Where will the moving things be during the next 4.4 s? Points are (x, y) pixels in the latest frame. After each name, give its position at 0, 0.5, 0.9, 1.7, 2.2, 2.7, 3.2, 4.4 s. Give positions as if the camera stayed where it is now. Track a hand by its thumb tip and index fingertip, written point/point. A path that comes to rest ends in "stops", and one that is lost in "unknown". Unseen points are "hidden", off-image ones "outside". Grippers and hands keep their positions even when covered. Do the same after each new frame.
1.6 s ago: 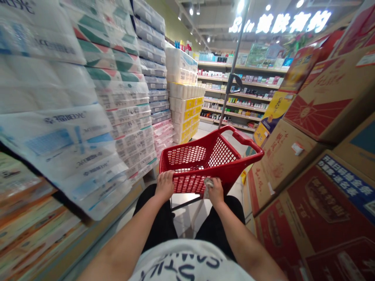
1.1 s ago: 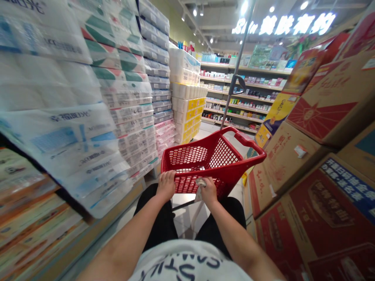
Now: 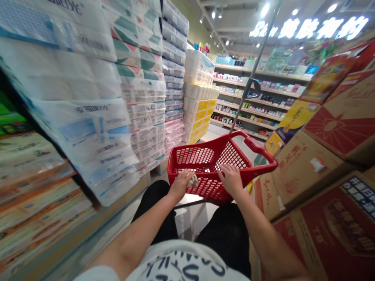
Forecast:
small red shopping cart: (211, 169) (215, 164) (216, 161) (211, 162) (208, 165) stops
off-white cleaning rag: (193, 181) (193, 169) (194, 166) (199, 170) (194, 176) (193, 176) hidden (198, 181)
left hand: (186, 181)/(193, 173) (185, 170)/(192, 161) (190, 170)/(189, 157) (199, 172)/(203, 168) (192, 181)/(199, 177) (193, 181)/(199, 177) (185, 178)/(190, 176) (196, 181)/(200, 179)
right hand: (220, 171)/(218, 168) (225, 165)/(226, 166) (223, 163)/(224, 166) (218, 165)/(219, 169) (216, 167)/(217, 170) stops

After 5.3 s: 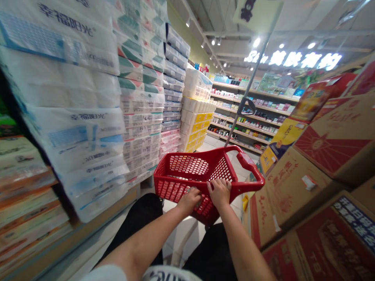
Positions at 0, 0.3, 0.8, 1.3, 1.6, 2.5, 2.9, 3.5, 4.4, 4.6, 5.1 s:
small red shopping cart: (201, 179) (201, 179) (198, 178) (199, 175) (199, 175) (197, 175) (193, 174) (193, 175) (181, 174) stops
off-white cleaning rag: (198, 200) (188, 200) (195, 189) (202, 185) (218, 176) (218, 185) (203, 188) (203, 190) (187, 197) (188, 194) (190, 204)
left hand: (197, 202)/(201, 200) (185, 199)/(191, 198) (190, 187)/(197, 183) (200, 181)/(204, 170) (216, 181)/(217, 165) (206, 179)/(205, 183) (198, 175)/(197, 180) (197, 176)/(194, 180) (181, 172)/(180, 177) stops
right hand: (209, 182)/(211, 185) (209, 182)/(210, 186) (204, 183)/(206, 183) (203, 192)/(201, 172) (222, 178)/(218, 166) (220, 193)/(214, 188) (208, 196)/(205, 195) (210, 198)/(205, 190) (193, 201)/(187, 196) (195, 199)/(191, 193) (196, 207)/(193, 203)

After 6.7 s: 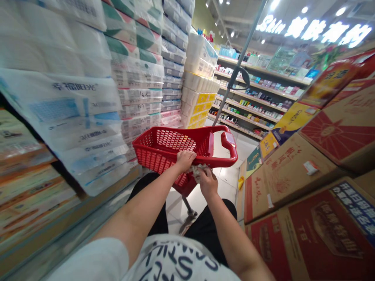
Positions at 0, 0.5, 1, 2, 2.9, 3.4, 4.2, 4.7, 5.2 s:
small red shopping cart: (185, 153) (185, 153) (186, 153) (189, 149) (197, 159) (193, 157) (188, 155) stops
off-white cleaning rag: (198, 171) (195, 179) (196, 180) (195, 176) (187, 192) (182, 193) (184, 187) (185, 187) (188, 183)
left hand: (195, 154)/(195, 158) (195, 155)/(195, 158) (195, 154)/(195, 158) (195, 149)/(194, 155) (193, 157)/(191, 165) (190, 156)/(188, 163) (190, 152)/(189, 160) stops
right hand: (201, 176)/(197, 169) (202, 181)/(196, 176) (204, 182)/(198, 176) (203, 178)/(197, 172) (193, 191)/(189, 187) (189, 193)/(184, 189) (193, 189)/(186, 182) (194, 188)/(188, 181) (195, 185)/(190, 177)

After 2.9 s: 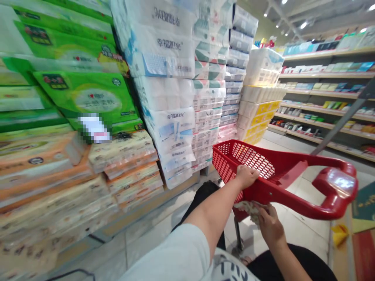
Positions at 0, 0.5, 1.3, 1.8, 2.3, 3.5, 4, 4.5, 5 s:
small red shopping cart: (264, 176) (258, 172) (252, 168) (252, 168) (252, 167) (255, 167) stops
off-white cleaning rag: (250, 209) (244, 209) (246, 203) (247, 203) (251, 200) (263, 180) (253, 174) stops
left hand: (259, 172)/(255, 180) (254, 170)/(251, 177) (255, 166)/(253, 174) (255, 166)/(254, 174) (255, 166)/(254, 173) (256, 174)/(262, 161) (268, 183)/(277, 174) (265, 177)/(270, 171) (272, 178)/(277, 175)
right hand: (259, 212)/(252, 204) (253, 211)/(246, 205) (257, 209)/(249, 198) (258, 208)/(250, 197) (260, 205)/(254, 193) (276, 176)/(269, 171) (280, 176)/(290, 187) (279, 177)/(283, 184) (281, 173)/(286, 183)

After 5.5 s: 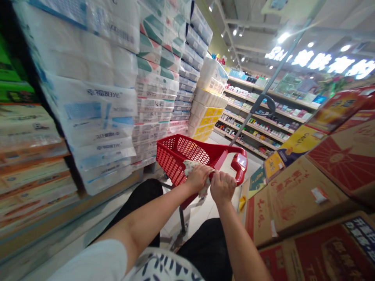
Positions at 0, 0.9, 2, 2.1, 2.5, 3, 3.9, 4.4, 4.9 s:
off-white cleaning rag: (193, 170) (186, 168) (180, 168) (184, 171) (185, 171) (188, 169) (188, 168) (177, 161) (177, 162)
left hand: (209, 172)/(213, 170) (204, 172)/(204, 168) (200, 172)/(199, 169) (203, 175)/(204, 171) (204, 175)/(204, 174) (208, 173)/(207, 171) (206, 168)/(205, 172) (191, 162)/(190, 166) (197, 166)/(198, 163)
right hand: (215, 175)/(216, 171) (216, 175)/(215, 171) (219, 177)/(217, 174) (219, 178)/(218, 175) (220, 180)/(219, 176) (223, 177)/(222, 173) (225, 177)/(225, 172) (223, 178)/(222, 172) (224, 180)/(222, 173)

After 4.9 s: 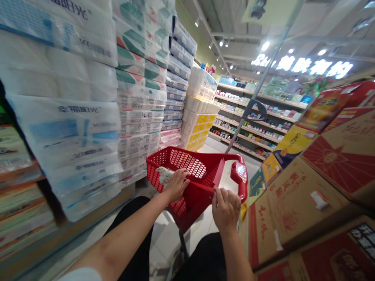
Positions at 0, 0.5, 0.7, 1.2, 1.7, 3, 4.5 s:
off-white cleaning rag: (167, 177) (171, 183) (183, 189) (178, 187) (182, 187) (186, 191) (173, 184)
left hand: (188, 180)/(190, 176) (188, 184)/(191, 178) (191, 186)/(194, 180) (187, 184)/(192, 182) (191, 186)/(195, 183) (193, 187)/(197, 185) (180, 184)/(187, 179)
right hand: (217, 194)/(215, 187) (217, 195)/(215, 188) (217, 194)/(215, 187) (217, 195)/(215, 187) (217, 195)/(215, 187) (216, 194)/(216, 188) (205, 196)/(203, 186)

